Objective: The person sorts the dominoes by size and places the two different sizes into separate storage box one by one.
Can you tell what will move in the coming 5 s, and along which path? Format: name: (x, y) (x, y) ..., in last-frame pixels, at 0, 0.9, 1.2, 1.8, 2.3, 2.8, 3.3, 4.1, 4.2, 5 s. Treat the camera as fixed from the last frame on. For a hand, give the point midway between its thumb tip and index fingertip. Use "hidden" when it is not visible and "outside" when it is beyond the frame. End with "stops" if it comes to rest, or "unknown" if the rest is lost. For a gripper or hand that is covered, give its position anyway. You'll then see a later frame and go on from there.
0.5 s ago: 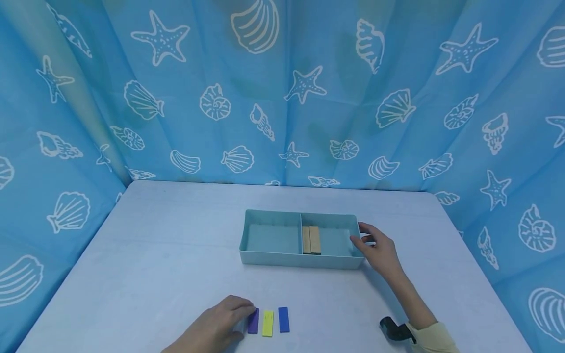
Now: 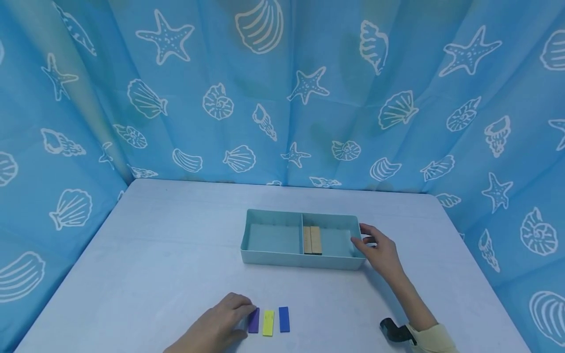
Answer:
white domino: hidden (241, 321) (243, 311) (278, 249) (293, 236) (296, 241) stops
left hand: (258, 319) (250, 319) (251, 311) (282, 252) (298, 237) (301, 240) (302, 240) (302, 238) (301, 235) (280, 261)

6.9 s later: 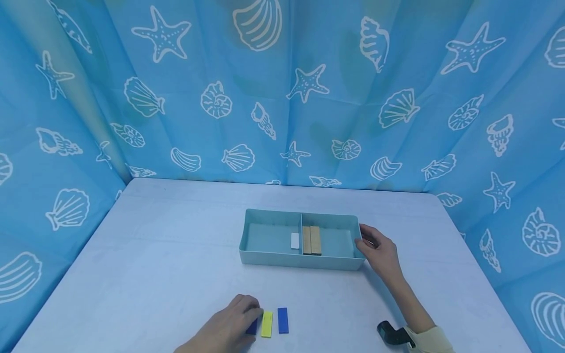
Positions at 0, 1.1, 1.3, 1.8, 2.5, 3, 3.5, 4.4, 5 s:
purple domino: (252, 324) (263, 292) (272, 274) (283, 242) (288, 239) stops
left hand: (266, 322) (272, 292) (281, 276) (291, 243) (296, 240) (295, 241) (296, 241) (291, 238) (286, 306)

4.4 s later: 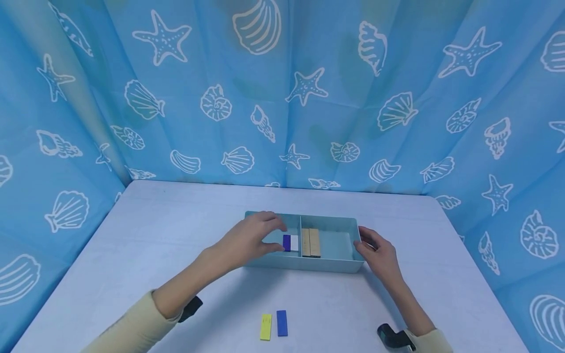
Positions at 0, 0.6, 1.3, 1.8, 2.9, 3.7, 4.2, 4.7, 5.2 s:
yellow domino: (266, 327) (266, 327) (266, 329) (266, 328) (269, 313) (287, 244) (292, 238) (294, 241) (295, 242)
left hand: (290, 240) (285, 308) (276, 330) (274, 328) (275, 313) (291, 248) (297, 238) stops

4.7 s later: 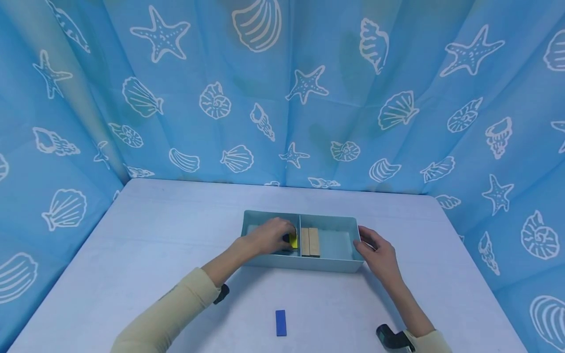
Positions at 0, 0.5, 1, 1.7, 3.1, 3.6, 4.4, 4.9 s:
blue domino: (281, 323) (281, 323) (281, 323) (281, 323) (281, 325) (281, 325) (283, 322) (281, 307)
left hand: (299, 240) (300, 241) (300, 241) (298, 233) (287, 324) (288, 323) (288, 321) (286, 307)

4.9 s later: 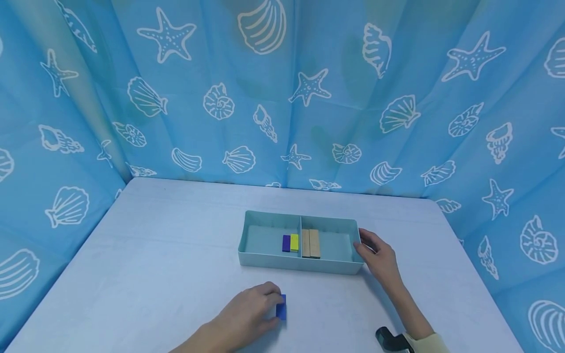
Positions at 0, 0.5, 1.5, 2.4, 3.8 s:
blue domino: (282, 307) (280, 273) (284, 237) (286, 242) (287, 241)
left hand: (286, 307) (285, 272) (291, 236) (292, 240) (294, 241)

